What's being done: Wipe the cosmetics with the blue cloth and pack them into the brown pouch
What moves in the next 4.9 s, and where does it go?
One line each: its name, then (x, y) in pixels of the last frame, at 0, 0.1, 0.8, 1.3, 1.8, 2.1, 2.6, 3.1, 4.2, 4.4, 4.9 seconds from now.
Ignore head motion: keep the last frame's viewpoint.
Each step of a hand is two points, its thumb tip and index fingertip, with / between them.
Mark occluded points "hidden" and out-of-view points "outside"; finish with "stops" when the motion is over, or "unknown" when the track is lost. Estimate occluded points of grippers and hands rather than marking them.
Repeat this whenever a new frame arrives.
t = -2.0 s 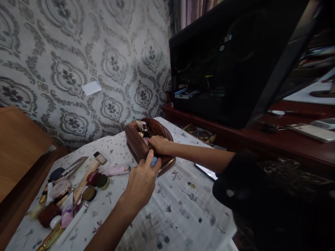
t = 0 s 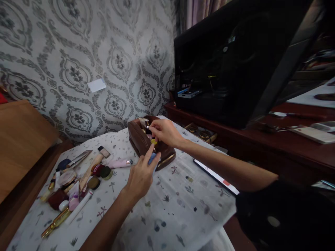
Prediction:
blue cloth: (152, 158) (149, 163) (123, 180) (116, 186) (116, 182) (114, 192) (110, 198) (105, 204) (95, 213) (94, 212) (99, 211)
pink tube with silver cap: (119, 163) (119, 163) (117, 164) (122, 166) (118, 171) (108, 172) (114, 180) (113, 199) (114, 199) (114, 200) (114, 193)
left hand: (145, 169)/(158, 155) (143, 172)/(156, 159) (126, 179)/(124, 170) (109, 174)/(113, 168) (118, 176)/(116, 168) (109, 173)/(111, 170) (104, 177)/(109, 184) (94, 177)/(103, 172) (94, 179)/(107, 176) (95, 178)/(106, 178) (95, 175)/(104, 179)
right hand: (150, 129)/(149, 134) (146, 137)/(145, 142) (127, 167)/(126, 157) (121, 169)/(121, 164) (112, 177)/(114, 164) (115, 187)/(114, 171) (115, 196)/(114, 178) (110, 197)/(110, 191) (109, 195)/(108, 198) (108, 195)/(109, 198) (111, 189)/(115, 193)

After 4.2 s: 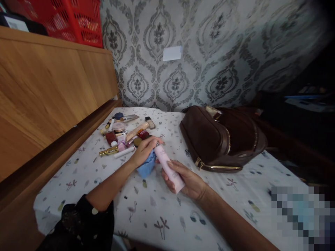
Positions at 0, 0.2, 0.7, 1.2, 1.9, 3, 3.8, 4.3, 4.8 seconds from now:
blue cloth: (147, 166) (146, 165) (147, 166) (150, 147) (157, 154) (152, 140) (152, 148) stops
pink tube with silver cap: (169, 167) (169, 167) (166, 161) (167, 155) (175, 151) (176, 149) (165, 155) (167, 158) (173, 166)
left hand: (158, 139)/(163, 144) (158, 139)/(162, 145) (155, 137)/(156, 144) (149, 135)/(145, 132) (158, 140)/(151, 146) (151, 132)/(153, 136) (160, 143)/(159, 144) (161, 142)/(162, 143) (159, 142)/(158, 143)
right hand: (167, 161)/(158, 162) (167, 161)/(159, 162) (167, 157)/(163, 162) (170, 156)/(165, 153) (169, 158)/(169, 154) (171, 156)/(173, 156) (167, 159)/(167, 164) (162, 169)/(165, 153) (169, 162)/(164, 161)

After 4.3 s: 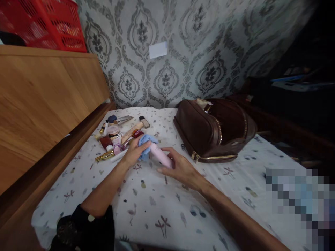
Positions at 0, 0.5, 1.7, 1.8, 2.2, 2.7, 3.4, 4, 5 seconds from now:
blue cloth: (146, 145) (144, 146) (144, 147) (144, 146) (147, 152) (148, 151) (159, 157) (162, 166) (146, 148)
pink tube with silver cap: (161, 156) (167, 163) (162, 161) (162, 161) (163, 165) (165, 164) (168, 159) (176, 152) (165, 150)
left hand: (153, 141)/(155, 141) (151, 141)/(151, 142) (149, 140)/(148, 146) (149, 139)/(147, 145) (151, 144)/(153, 148) (153, 141)/(150, 150) (164, 152)/(159, 156) (172, 166)/(166, 168) (152, 152)/(148, 149)
right hand: (157, 168)/(160, 151) (162, 160)/(159, 159) (158, 165)/(159, 167) (160, 163)/(160, 166) (161, 164)/(157, 169) (161, 157)/(156, 155) (167, 150)/(167, 149) (179, 142)/(178, 141) (179, 142)/(176, 147)

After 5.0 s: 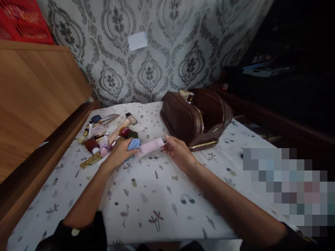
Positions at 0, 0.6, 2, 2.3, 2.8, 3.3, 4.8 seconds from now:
blue cloth: (134, 145) (147, 147) (145, 152) (155, 161) (180, 129) (193, 139) (198, 128)
pink tube with silver cap: (152, 146) (156, 145) (163, 141) (168, 138) (191, 126) (239, 142) hidden
left hand: (141, 149)/(137, 146) (150, 150)/(148, 142) (153, 153)/(151, 154) (163, 152)/(158, 160) (190, 120)/(183, 121) (199, 119)/(190, 123) (204, 127)/(205, 118)
right hand: (165, 135)/(163, 141) (162, 136)/(163, 144) (159, 142)/(158, 143) (163, 143)/(156, 147) (189, 141)/(188, 141) (260, 163)/(243, 146) (196, 99)/(188, 98)

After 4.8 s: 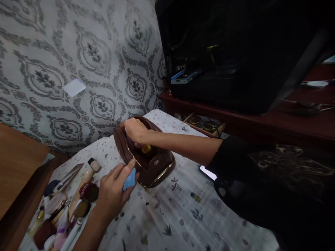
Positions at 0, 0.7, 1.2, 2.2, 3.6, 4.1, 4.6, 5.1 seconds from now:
pink tube with silver cap: hidden (129, 131) (129, 130) (136, 138) (133, 133) stops
left hand: (136, 174)/(135, 161) (137, 174)/(136, 160) (136, 175)/(136, 160) (135, 175)/(136, 159) (137, 175)/(137, 160) (137, 176)/(136, 160) (136, 176)/(137, 158) (133, 183)/(128, 162)
right hand: (133, 134)/(127, 133) (130, 130)/(127, 129) (131, 131)/(127, 129) (136, 137)/(130, 133) (134, 130)/(131, 127) (128, 128)/(130, 124) (133, 130)/(132, 131) (128, 124)/(131, 129)

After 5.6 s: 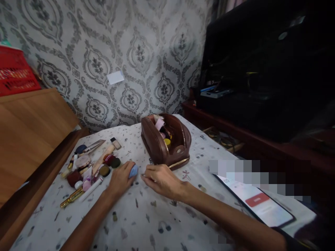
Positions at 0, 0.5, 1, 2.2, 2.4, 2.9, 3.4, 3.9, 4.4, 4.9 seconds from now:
blue cloth: (133, 172) (128, 175) (106, 162) (113, 169) (114, 169) (110, 170) (106, 165) (124, 172) (116, 186) (119, 186)
red and gold jar: (108, 159) (108, 159) hidden hidden hidden (116, 156) (125, 171) (131, 174) (124, 175) (127, 175)
left hand: (133, 172)/(135, 168) (127, 176)/(128, 172) (105, 165)/(104, 154) (118, 171)/(119, 162) (118, 170)/(119, 162) (114, 172)/(116, 166) (110, 163)/(111, 159) (127, 171)/(127, 168) (117, 166)/(117, 178) (124, 172)/(128, 168)
right hand: (143, 176)/(149, 183) (130, 170)/(129, 173) (130, 175)/(128, 177) (108, 155)/(108, 154) (105, 156)/(107, 155) (115, 158)/(117, 154) (126, 177)/(123, 162) (126, 181)/(129, 166) (125, 168)/(124, 167) (126, 166)/(126, 169)

